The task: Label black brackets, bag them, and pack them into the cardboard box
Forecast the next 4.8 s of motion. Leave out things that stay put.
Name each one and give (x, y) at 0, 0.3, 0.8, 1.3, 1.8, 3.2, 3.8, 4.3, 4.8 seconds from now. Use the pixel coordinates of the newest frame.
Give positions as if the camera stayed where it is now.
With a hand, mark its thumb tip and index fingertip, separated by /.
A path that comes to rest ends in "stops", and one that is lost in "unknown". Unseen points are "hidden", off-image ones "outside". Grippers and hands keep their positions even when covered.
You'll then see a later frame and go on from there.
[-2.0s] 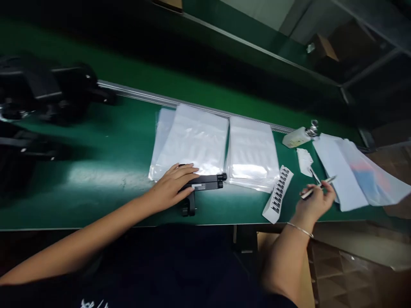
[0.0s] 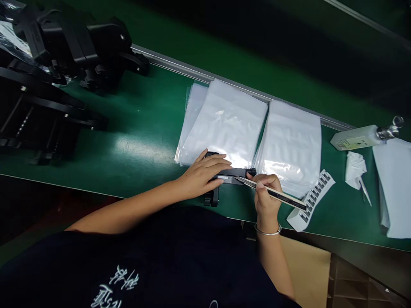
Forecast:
left hand: (222, 178)/(232, 169) (222, 179)/(232, 170) (222, 179)/(231, 170) (222, 178)/(231, 171) (222, 178)/(231, 171) (223, 180)/(232, 175) (224, 180)/(232, 175) (221, 179)/(234, 175) (222, 179)/(232, 181)

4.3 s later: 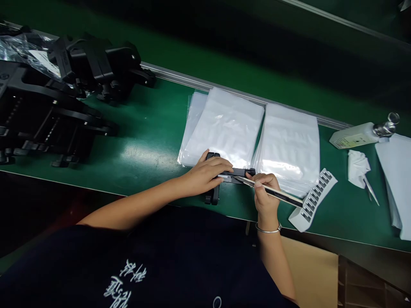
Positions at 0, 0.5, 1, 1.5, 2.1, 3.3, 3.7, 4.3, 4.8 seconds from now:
cream-handled utility knife: (271, 191) (272, 191) (370, 206) (345, 189) stops
left hand: (221, 178)/(233, 174) (222, 178)/(231, 180) (227, 178)/(226, 184) (227, 176)/(230, 180) (218, 185)/(226, 168) (217, 186)/(226, 171) (217, 187)/(224, 183) (221, 193)/(226, 186) (221, 182)/(218, 193)
right hand: (256, 182)/(257, 184) (255, 182)/(257, 185) (358, 195)/(363, 190) (232, 183)/(232, 183) (238, 177)/(238, 184) (232, 176)/(233, 183) (248, 179)/(248, 166) (243, 181)/(243, 167) (242, 181)/(243, 167)

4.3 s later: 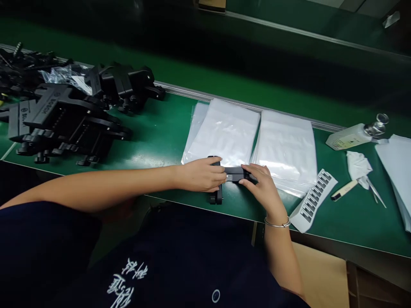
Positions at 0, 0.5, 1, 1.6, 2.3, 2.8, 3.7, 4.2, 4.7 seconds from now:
black plastic bracket: (227, 175) (229, 176) (231, 176) (224, 179) (216, 179) (239, 174) (263, 181) (253, 177) (287, 196)
small black-and-white label: hidden hidden hidden hidden hidden (241, 182) (272, 173) (264, 167) hidden
left hand: (219, 189)/(224, 183) (219, 178)/(216, 188) (221, 177)/(216, 191) (224, 182)/(229, 168) (218, 183)/(219, 176) (214, 167)/(221, 164) (202, 154)/(209, 154) (203, 156)/(200, 160) (225, 171)/(218, 173)
right hand: (240, 178)/(240, 166) (239, 178)/(240, 166) (240, 179)/(240, 167) (229, 186)/(230, 169) (221, 185)/(222, 167) (251, 189)/(265, 172) (284, 189)/(287, 178) (273, 180)/(273, 172) (298, 194)/(275, 174)

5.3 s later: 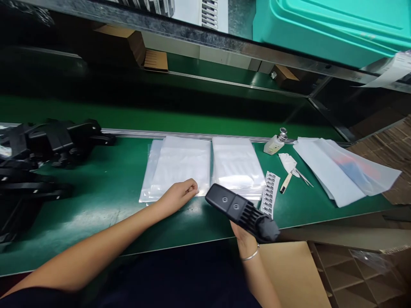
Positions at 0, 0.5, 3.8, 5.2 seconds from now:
black plastic bracket: (241, 211) (198, 186) hidden hidden
black plastic bracket: hidden hidden (203, 194) (186, 201)
clear plastic bag: (184, 169) (190, 179) hidden hidden
left hand: (196, 190)/(194, 193) (220, 208)/(215, 213) unknown
right hand: (242, 205)/(231, 196) (208, 195)/(210, 182) (218, 204)/(222, 185) (219, 202)/(214, 196)

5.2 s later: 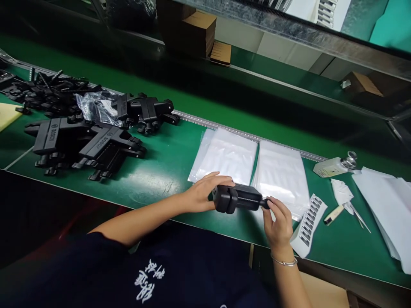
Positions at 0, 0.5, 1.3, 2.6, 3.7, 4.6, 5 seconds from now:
black plastic bracket: (236, 198) (233, 207) (251, 193) (228, 174) (261, 211) (231, 200) (229, 196)
left hand: (225, 204)/(232, 183) (221, 218)/(230, 197) (243, 179)/(243, 173) (212, 154)/(219, 160) (268, 191)/(269, 182) (224, 173)/(234, 183) (231, 169)/(235, 174)
right hand: (264, 209)/(265, 203) (260, 201)/(251, 200) (274, 202)/(268, 200) (251, 206)/(237, 200) (271, 208)/(252, 200) (241, 212)/(249, 197) (310, 213)/(311, 203)

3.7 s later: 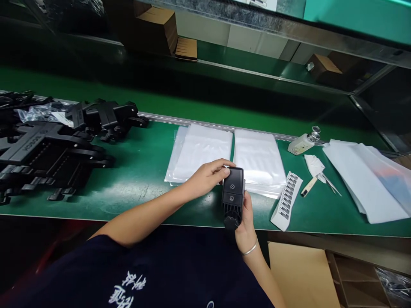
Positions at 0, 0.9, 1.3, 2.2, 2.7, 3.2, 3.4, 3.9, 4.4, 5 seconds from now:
black plastic bracket: (233, 195) (204, 191) (205, 187) (203, 181) stops
small black-and-white label: hidden hidden hidden (284, 215) (296, 218) (215, 187) (207, 189) stops
left hand: (232, 173)/(237, 166) (195, 166)/(209, 174) (202, 161)/(210, 166) (286, 217)/(286, 212) (273, 230)/(278, 201) (196, 176)/(204, 169) (199, 181)/(207, 172) (198, 181)/(206, 173) (198, 181)/(207, 172) (197, 181)/(204, 170)
right hand: (244, 191)/(229, 187) (212, 199)/(219, 184) (281, 188)/(283, 179) (288, 219)/(287, 215) (299, 228)/(294, 223) (223, 188)/(221, 189) (212, 183)/(212, 189) stops

